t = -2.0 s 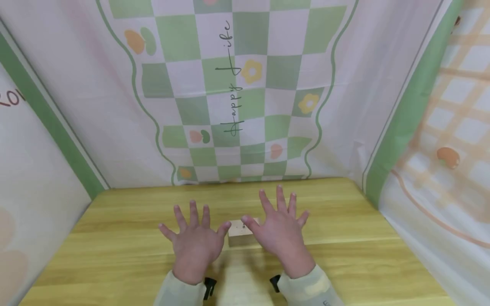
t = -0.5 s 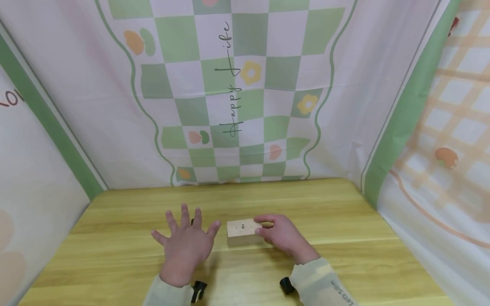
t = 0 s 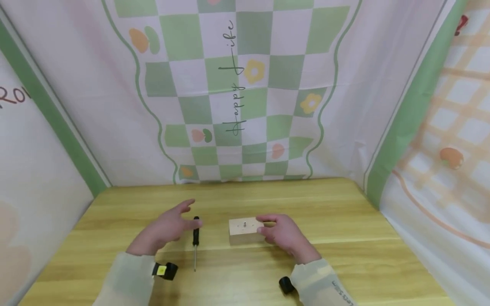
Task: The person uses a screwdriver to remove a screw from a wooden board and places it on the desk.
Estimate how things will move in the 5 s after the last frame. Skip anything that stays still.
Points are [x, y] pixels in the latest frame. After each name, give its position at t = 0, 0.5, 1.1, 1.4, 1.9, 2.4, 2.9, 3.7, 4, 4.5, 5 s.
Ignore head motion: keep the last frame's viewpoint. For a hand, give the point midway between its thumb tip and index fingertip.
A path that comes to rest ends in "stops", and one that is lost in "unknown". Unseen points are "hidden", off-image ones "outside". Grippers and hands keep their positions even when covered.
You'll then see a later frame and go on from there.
black-handled screwdriver: [196, 239] [198, 239] [201, 239] [199, 239] [204, 233] [205, 219] [219, 199] [243, 200] [246, 202] [248, 204] [254, 205]
left hand: [210, 211] [206, 218] [208, 225] [207, 224] [210, 216] [210, 200] [216, 183] [237, 188] [243, 190] [247, 191] [258, 194]

